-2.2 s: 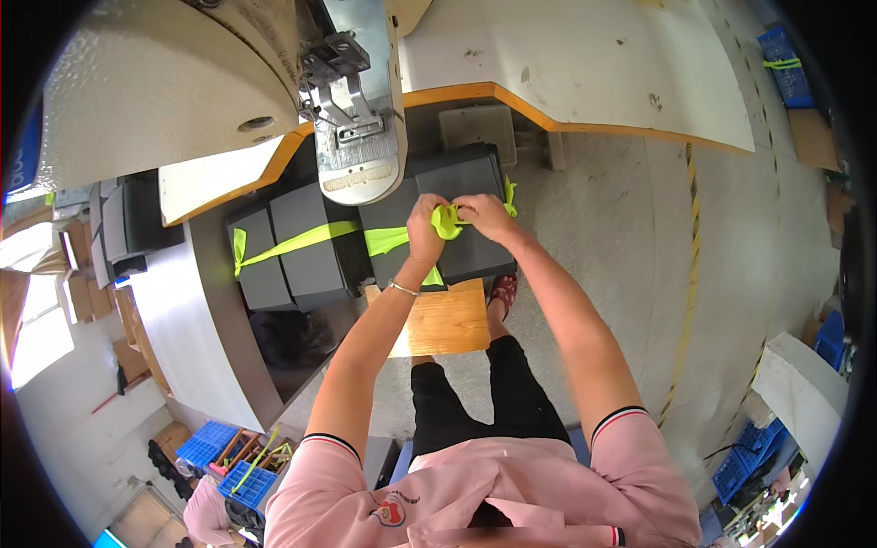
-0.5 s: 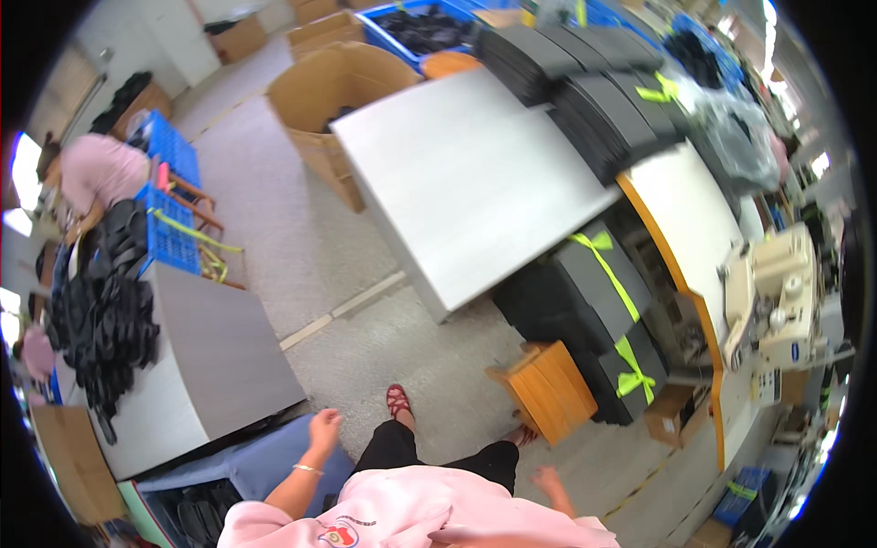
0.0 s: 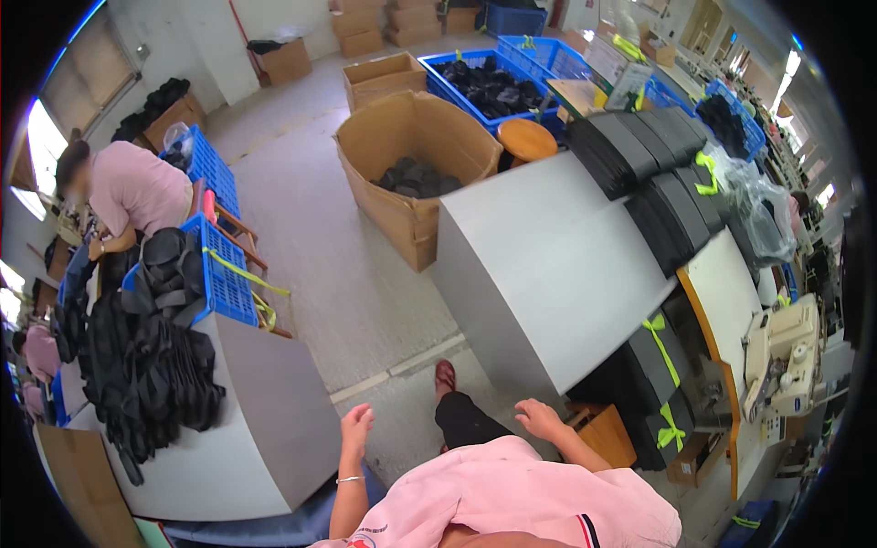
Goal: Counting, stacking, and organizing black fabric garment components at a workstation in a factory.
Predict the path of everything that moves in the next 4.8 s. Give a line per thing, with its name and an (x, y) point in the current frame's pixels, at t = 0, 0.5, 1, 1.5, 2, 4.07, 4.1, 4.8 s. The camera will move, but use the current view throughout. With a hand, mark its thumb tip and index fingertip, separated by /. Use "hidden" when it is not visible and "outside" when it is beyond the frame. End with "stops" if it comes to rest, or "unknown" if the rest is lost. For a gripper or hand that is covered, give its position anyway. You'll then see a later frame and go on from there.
left hand: (365, 411)/(364, 406) (299, 358)/(299, 360) (264, 266)/(265, 272) (252, 175)/(251, 180) (235, 161)/(234, 166) (472, 23)/(471, 25) (475, 23)/(473, 25) (567, 37)/(566, 39)
right hand: (517, 418)/(517, 410) (318, 132)/(312, 115) outside outside outside outside outside outside

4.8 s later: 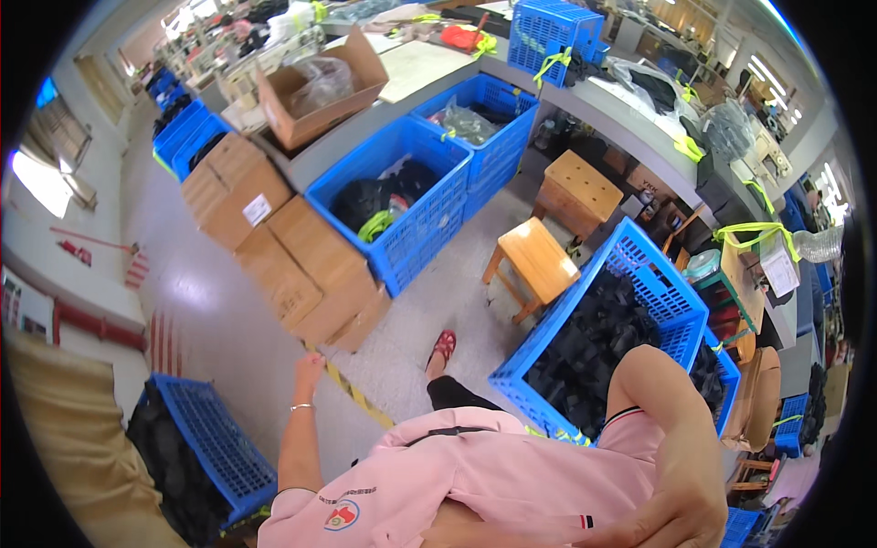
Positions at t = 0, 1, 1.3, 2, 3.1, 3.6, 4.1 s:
left hand: (320, 357)/(318, 359) (426, 171)/(424, 173) (452, 141)/(449, 142) (518, 83)/(515, 79) (577, 84)/(572, 79) (598, 97)/(595, 98) (611, 90)/(603, 95)
right hand: outside (550, 25)/(551, 14) (587, 68)/(591, 53) (581, 80)/(591, 67) (574, 87)/(583, 70) (636, 128)/(654, 126) (676, 136)/(686, 134)

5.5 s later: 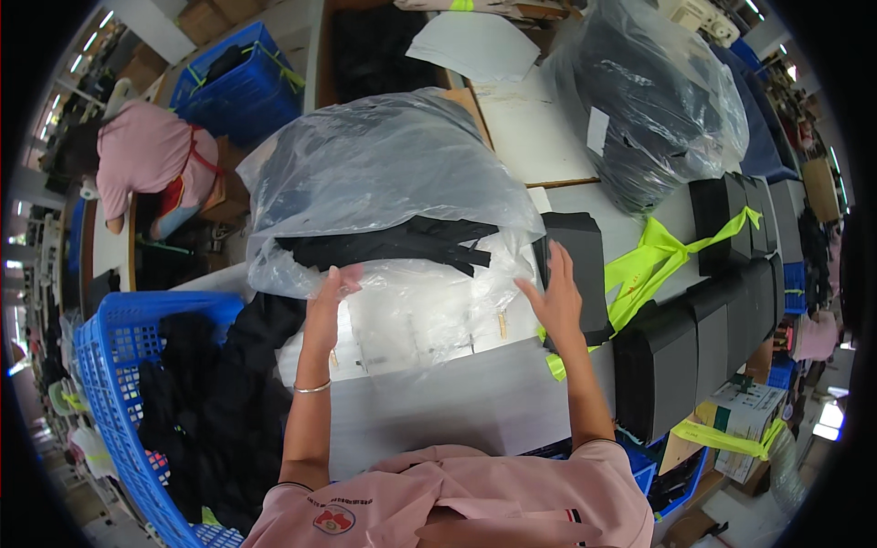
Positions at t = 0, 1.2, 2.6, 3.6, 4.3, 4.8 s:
clear plastic bag of black fabric: (391, 203) (406, 135) (653, 97) (554, 104) (553, 86) (553, 86)
left hand: (332, 268)/(353, 285) (246, 163)/(291, 180) outside (567, 123)/(555, 93) (406, 279)/(382, 253) (321, 451)/(290, 442)
right hand: (519, 280)/(554, 243) (484, 141)/(484, 118) (699, 92)/(711, 87) (578, 78)/(590, 74) (554, 179)/(570, 150) (447, 372)/(459, 333)

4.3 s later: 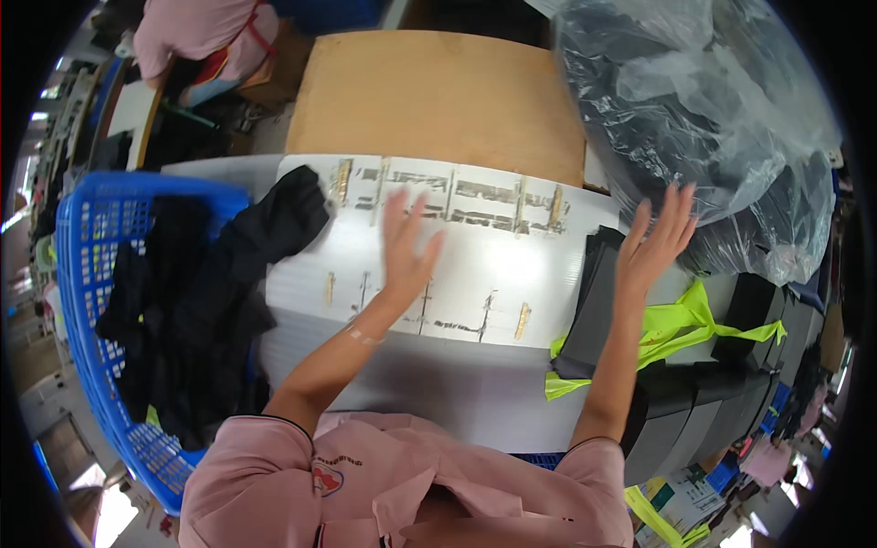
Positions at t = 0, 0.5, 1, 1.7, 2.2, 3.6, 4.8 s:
pile of black fabric pieces: (189, 329) (189, 329) (189, 329) (189, 329) (189, 329) (243, 329) (491, 282)
left hand: (439, 236)/(423, 198) (284, 379)/(255, 362) (277, 384)/(260, 370) (350, 332)/(329, 298) (301, 389)/(293, 372) (237, 348)/(222, 350) (475, 280)/(455, 207)
right hand: (641, 204)/(671, 185) (441, 347)/(472, 316) (422, 338)/(445, 306) (436, 345)/(451, 315) (573, 317)/(596, 294) (202, 285)/(199, 265) (590, 261)/(622, 254)

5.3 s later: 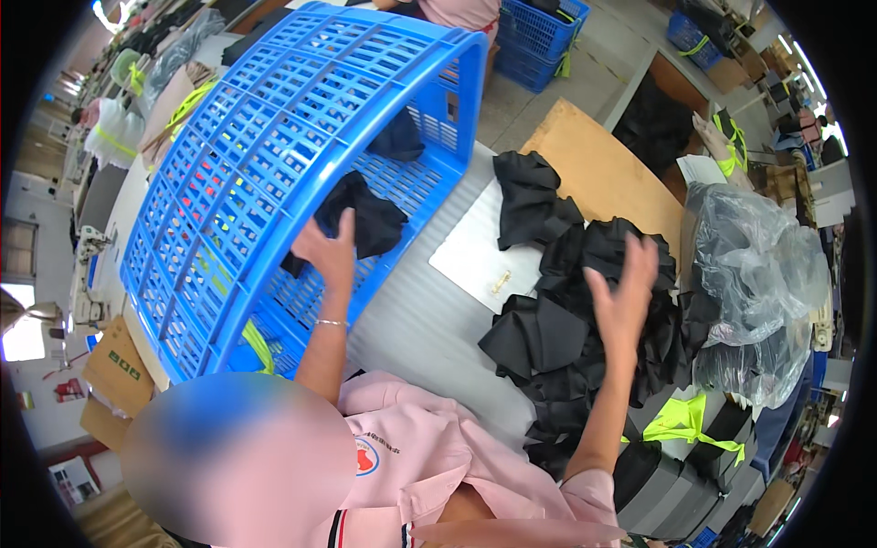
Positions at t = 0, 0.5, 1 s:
small crumpled black fabric piece: (397, 137) (383, 124) (577, 203)
long crumpled black fabric piece: (356, 219) (387, 227) (508, 265)
left hand: (349, 212)/(305, 201) (384, 225)/(348, 201) (504, 251)/(492, 219)
right hand: (593, 272)/(633, 238) (410, 164)/(408, 153) (551, 264)/(556, 259)

